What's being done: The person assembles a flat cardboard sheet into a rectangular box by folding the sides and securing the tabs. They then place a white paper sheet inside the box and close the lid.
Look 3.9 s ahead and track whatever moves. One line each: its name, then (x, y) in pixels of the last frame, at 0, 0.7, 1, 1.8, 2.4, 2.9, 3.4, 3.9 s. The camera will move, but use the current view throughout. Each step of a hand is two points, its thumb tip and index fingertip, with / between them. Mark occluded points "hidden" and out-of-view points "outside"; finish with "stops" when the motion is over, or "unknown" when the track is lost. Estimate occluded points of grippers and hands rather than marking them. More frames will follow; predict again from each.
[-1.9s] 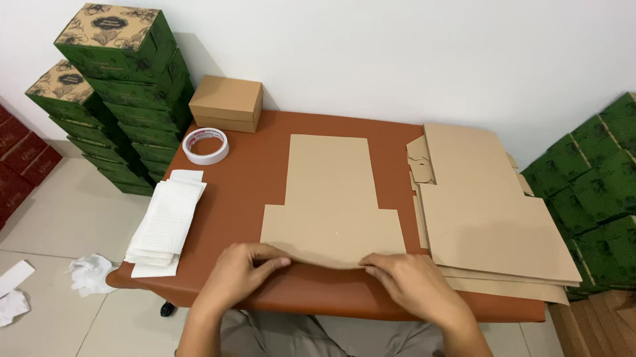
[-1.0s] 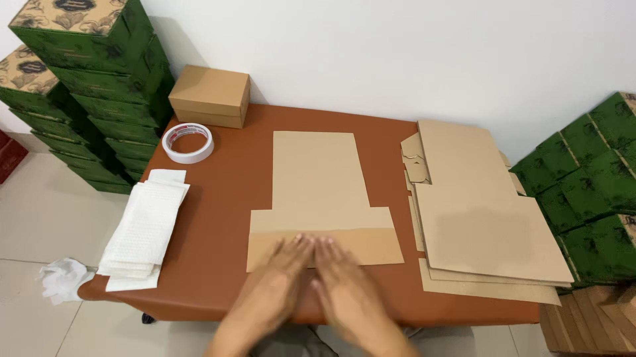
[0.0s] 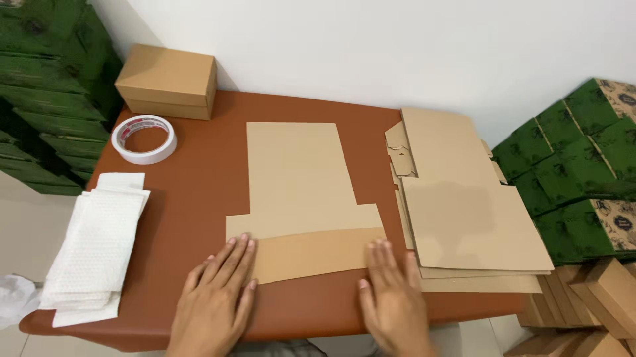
flat brown cardboard box blank: (301, 208) (300, 207) (302, 208) (304, 209) (327, 191) (309, 227) (312, 227) (304, 256)
left hand: (251, 282)/(253, 240) (239, 291)/(249, 240) (238, 290)/(250, 241) (261, 291)/(253, 240) (320, 265)/(337, 214) (319, 280)/(332, 268) (309, 284)/(327, 269) (256, 324)/(287, 296)
right hand: (362, 282)/(369, 243) (327, 275)/(330, 234) (351, 272)/(364, 233) (319, 262)/(297, 228) (417, 196)/(403, 209) (409, 268)/(381, 247) (358, 327)/(354, 278) (388, 293)/(373, 292)

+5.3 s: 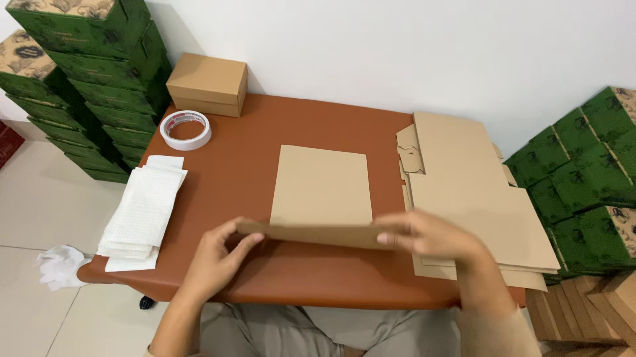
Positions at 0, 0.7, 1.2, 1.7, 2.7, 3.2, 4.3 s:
flat brown cardboard box blank: (321, 210) (320, 200) (320, 201) (317, 198) (318, 201) (314, 200) (307, 173)
left hand: (259, 235)/(264, 234) (265, 209)/(251, 204) (314, 225)/(320, 195) (276, 187)/(296, 187) (277, 183)/(283, 159) (270, 179)/(282, 158) (292, 192)/(282, 165)
right hand: (379, 241)/(366, 232) (359, 205)/(356, 189) (356, 224)/(352, 199) (239, 271)/(259, 223) (268, 238)/(281, 201) (339, 219)/(354, 192) (292, 233)/(285, 212)

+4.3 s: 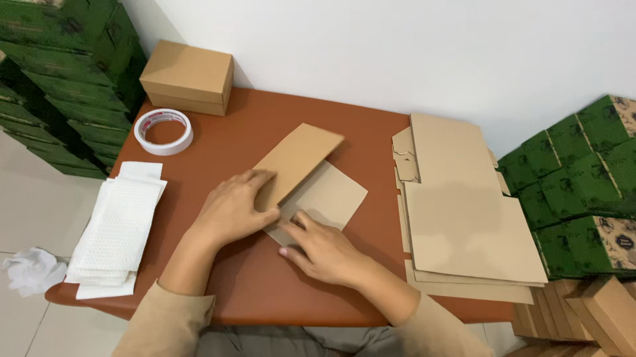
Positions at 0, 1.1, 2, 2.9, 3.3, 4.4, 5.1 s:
flat brown cardboard box blank: (301, 185) (301, 230) (300, 228) (298, 230) (302, 233) (315, 241) (311, 236)
left hand: (286, 208)/(274, 175) (292, 345)/(299, 292) (276, 302)/(278, 286) (235, 326)/(259, 277) (268, 334)/(273, 290) (266, 282)/(239, 300) (276, 268)/(290, 236)
right hand: (285, 251)/(278, 226) (338, 323)/(333, 306) (337, 301)/(329, 292) (233, 354)/(241, 304) (317, 336)/(317, 295) (368, 274)/(379, 291) (350, 239)/(353, 212)

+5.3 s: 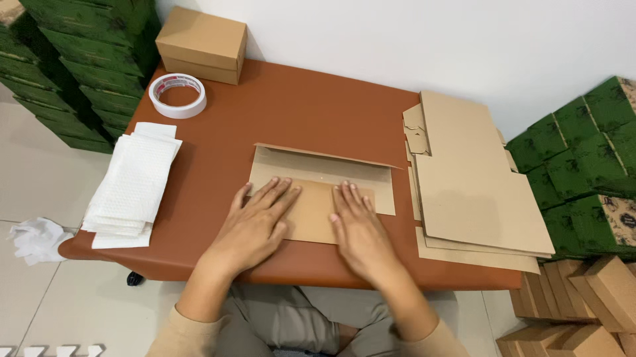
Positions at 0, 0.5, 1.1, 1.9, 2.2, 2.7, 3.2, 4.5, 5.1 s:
flat brown cardboard box blank: (320, 195) (321, 197) (320, 195) (320, 193) (322, 195) (319, 196) (310, 207) (352, 204) (350, 201)
left hand: (281, 223)/(298, 194) (276, 209)/(284, 180) (259, 209)/(278, 193) (274, 214)/(276, 190) (275, 219)/(277, 192) (275, 218)/(278, 198) (280, 171)/(285, 137) (250, 221)/(253, 216) (303, 284)/(292, 227)
right hand: (334, 216)/(334, 190) (284, 251)/(295, 207) (310, 277)/(313, 236) (324, 254)/(327, 218) (285, 221)/(291, 187) (347, 220)/(358, 190) (336, 218)/(328, 192) (455, 239)/(443, 209) (330, 287)/(331, 235)

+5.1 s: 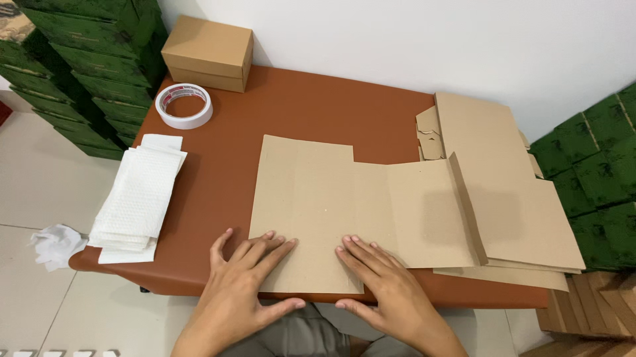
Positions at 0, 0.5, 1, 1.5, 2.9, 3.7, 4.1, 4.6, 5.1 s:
left hand: (306, 302)/(295, 241) (305, 275)/(294, 251) (293, 237)/(284, 244) (290, 236)/(309, 231) (264, 302)/(264, 240) (258, 234)/(250, 236) (254, 228)/(268, 216) stops
right hand: (335, 304)/(336, 249) (360, 277)/(348, 253) (348, 236)/(365, 204) (367, 265)/(345, 246) (341, 262)/(329, 249) (289, 240)/(298, 238) (306, 260)/(287, 243) (261, 260)/(248, 238) (345, 282)/(340, 240)

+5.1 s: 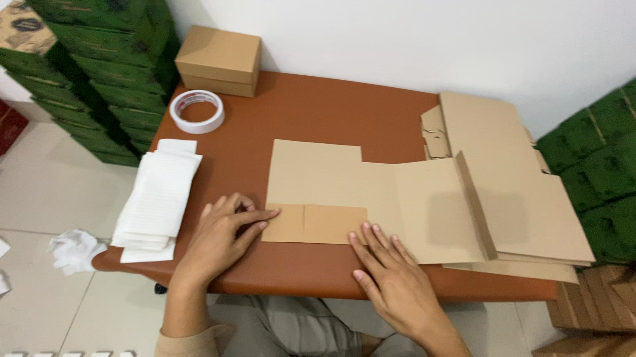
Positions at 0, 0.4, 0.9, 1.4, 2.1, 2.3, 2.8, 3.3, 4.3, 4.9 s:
flat brown cardboard box blank: (368, 202) (371, 199) (338, 213) (333, 215) (331, 212) (331, 209) (328, 211) (329, 210) (330, 214) (324, 209)
left hand: (264, 225)/(278, 212) (324, 229)/(312, 190) (295, 230)/(288, 226) (343, 279)/(335, 261) (339, 247)/(331, 246) (340, 253)/(334, 240) (326, 249)/(337, 246) (326, 247)/(330, 247) (377, 291)/(379, 264) (369, 265)/(358, 263)
right hand: (356, 273)/(350, 233) (408, 273)/(412, 230) (369, 282)/(376, 252) (352, 279)/(369, 263) (374, 260)/(362, 257) (374, 268)/(361, 257) (366, 287)/(350, 261) (351, 284)/(333, 259) (404, 296)/(412, 262) (414, 276)/(417, 283)

